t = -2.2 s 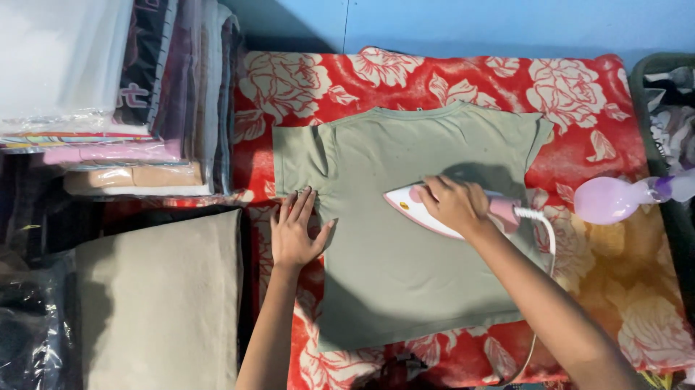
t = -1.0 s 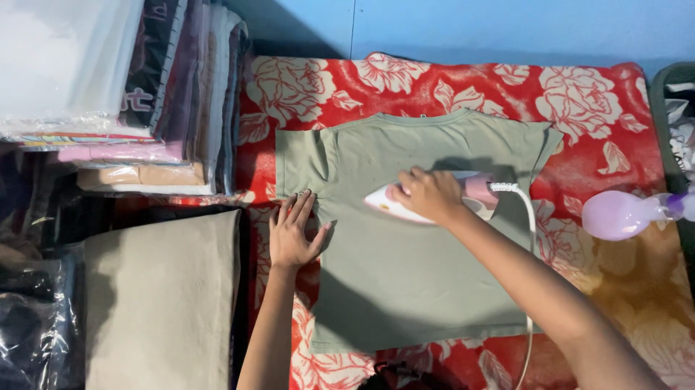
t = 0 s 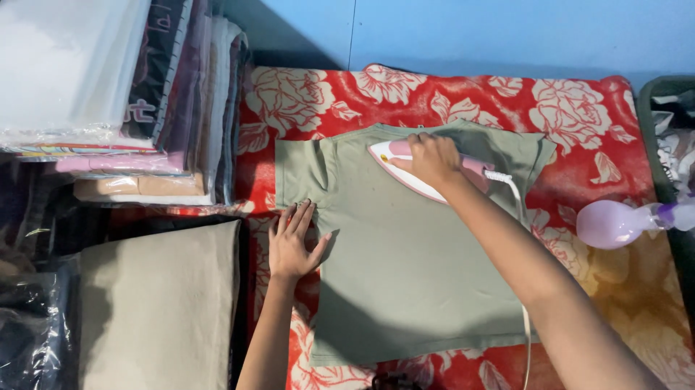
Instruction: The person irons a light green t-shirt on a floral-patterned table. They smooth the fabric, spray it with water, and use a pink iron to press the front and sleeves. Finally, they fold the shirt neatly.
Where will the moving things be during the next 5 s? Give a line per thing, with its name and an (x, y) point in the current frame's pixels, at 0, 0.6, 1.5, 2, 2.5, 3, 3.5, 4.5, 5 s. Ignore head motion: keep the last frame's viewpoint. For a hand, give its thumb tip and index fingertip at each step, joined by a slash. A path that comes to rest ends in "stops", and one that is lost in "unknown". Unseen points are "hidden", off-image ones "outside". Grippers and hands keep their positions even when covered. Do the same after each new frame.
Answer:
pink and white iron: (429, 170) (415, 159) (464, 208) (491, 184) (488, 183) (480, 208) (471, 188) (422, 205) (412, 216)
left hand: (330, 236)/(313, 205) (330, 235)/(313, 205) (329, 235)/(312, 205) (330, 234)/(314, 202) (330, 235)/(313, 203) (343, 233)/(319, 206) (378, 257)/(350, 224) (377, 269)/(348, 236) (378, 277)/(347, 242)
right hand: (390, 166)/(414, 147) (375, 152)/(397, 129) (446, 173)/(460, 157) (484, 137)/(499, 134) (484, 142)/(499, 139) (472, 173)/(482, 158) (457, 154)/(466, 139) (391, 202)/(384, 184) (382, 201)/(378, 182)

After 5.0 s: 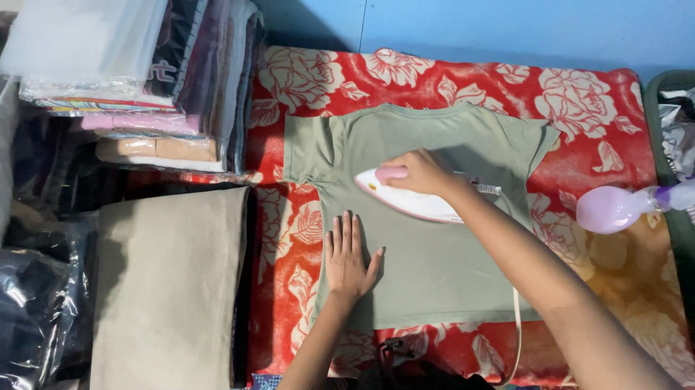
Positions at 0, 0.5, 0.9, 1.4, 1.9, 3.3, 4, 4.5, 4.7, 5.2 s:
pink and white iron: (418, 195) (445, 193) (508, 230) (502, 240) (464, 238) (391, 221) (384, 299) (526, 262) (521, 228) (493, 175)
left hand: (383, 252)/(355, 218) (379, 266)/(352, 229) (378, 267)/(353, 231) (372, 269)/(350, 235) (347, 277)/(325, 247) (329, 280)/(317, 265) (298, 266)/(302, 253) (394, 266)/(376, 231) stops
right hand: (390, 179)/(387, 163) (420, 165)/(424, 148) (484, 199)/(490, 184) (485, 200)/(495, 193) (444, 205)/(452, 190) (354, 207)/(356, 187) (351, 325)/(338, 300) (523, 215)/(536, 203) (512, 187)/(521, 173) (490, 129)/(492, 122)

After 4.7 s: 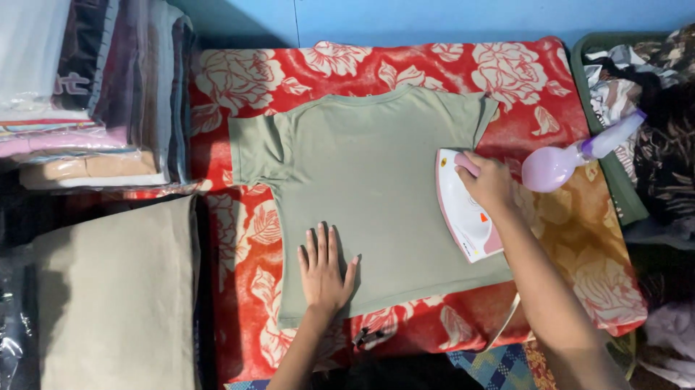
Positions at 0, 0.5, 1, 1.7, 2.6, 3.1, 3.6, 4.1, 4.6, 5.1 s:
pink and white iron: (470, 207) (441, 153) (436, 154) (380, 214) (339, 240) (340, 220) (340, 238) (347, 273) (487, 249) (453, 169)
left hand: (357, 260)/(332, 229) (357, 262)/(332, 231) (357, 265)/(330, 234) (326, 279)/(291, 258) (315, 281)/(286, 261) (312, 280)/(281, 258) (313, 278)/(283, 256) (284, 277)/(267, 255) (348, 253)/(326, 226) (358, 253)/(330, 223)
right hand: (457, 169)/(464, 154) (429, 115)/(431, 108) (429, 116)/(432, 107) (358, 197)/(354, 179) (312, 219)/(306, 200) (316, 196)/(319, 179) (314, 223)/(310, 200) (318, 248)/(316, 223) (474, 201)/(485, 190) (440, 133)/(448, 137)

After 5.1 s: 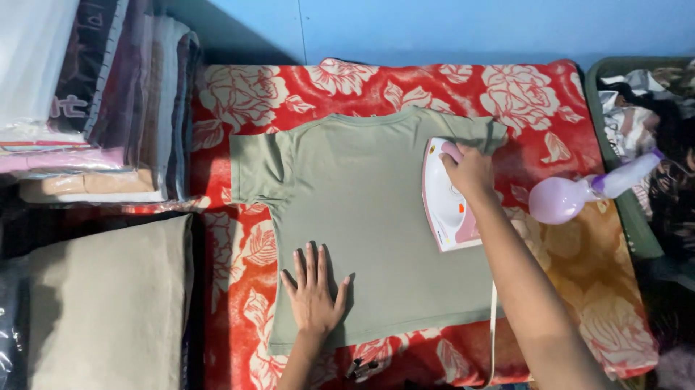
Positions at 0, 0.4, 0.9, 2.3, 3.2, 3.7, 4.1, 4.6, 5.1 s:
pink and white iron: (453, 197) (444, 193) (401, 198) (381, 166) (483, 291) (576, 290) stops
light green t-shirt: (375, 227) (375, 227) (375, 227) (375, 227) (375, 227) (395, 217) (413, 228) (423, 273) (385, 178)
left hand: (348, 279)/(321, 246) (347, 282)/(319, 249) (345, 282)/(317, 250) (338, 281)/(310, 249) (300, 292)/(281, 286) (320, 277)/(318, 277) (296, 253)/(334, 242) (255, 276)/(259, 246) (251, 118)/(228, 97)
right hand: (443, 154)/(452, 158) (432, 154)/(439, 153) (364, 198)/(367, 178) (345, 142)/(357, 128) (463, 262)/(474, 242) (406, 310)/(429, 255) (390, 333)/(376, 322) outside/(603, 379) (566, 94)/(560, 83)

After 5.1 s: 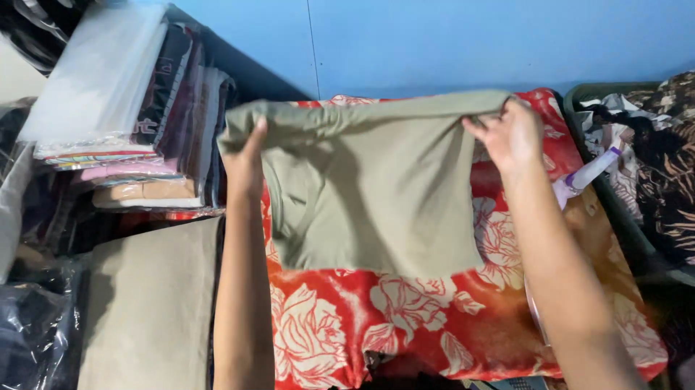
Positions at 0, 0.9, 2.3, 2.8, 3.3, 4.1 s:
light green t-shirt: (375, 182) (380, 199) (372, 194) (369, 198) (368, 197) (377, 222)
left hand: (267, 126)/(252, 114) (320, 329)/(318, 328) (295, 248)/(290, 255) (291, 256)/(278, 262) (286, 256)/(279, 262) (306, 242)/(289, 250)
right hand: (506, 104)/(501, 97) (481, 258)/(499, 253) (461, 212)/(473, 209) (466, 218)/(474, 217) (462, 234)/(474, 233) (468, 230)/(482, 235)

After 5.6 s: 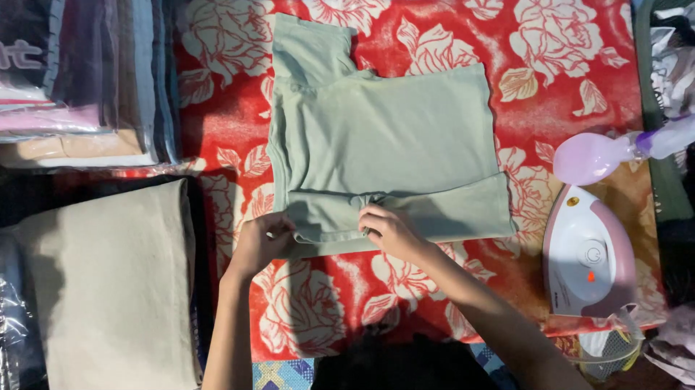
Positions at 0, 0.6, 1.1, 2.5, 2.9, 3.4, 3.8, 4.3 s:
light green t-shirt: (386, 157) (387, 159) (389, 159) (387, 195) (396, 198) (401, 213) (398, 224) (399, 219)
left hand: (291, 235)/(293, 225) (305, 204)/(297, 192) (302, 252)/(308, 221) (278, 162)/(262, 169) (289, 110)/(268, 96) (292, 193)/(295, 185) (310, 267)/(301, 269) (289, 186)/(285, 201)
right hand: (369, 229)/(365, 230) (365, 198)/(376, 190) (491, 234)/(487, 226) (448, 134)/(459, 108) (457, 115)/(451, 93) (479, 158)/(477, 148) (498, 181)/(479, 167) (481, 144)/(505, 155)

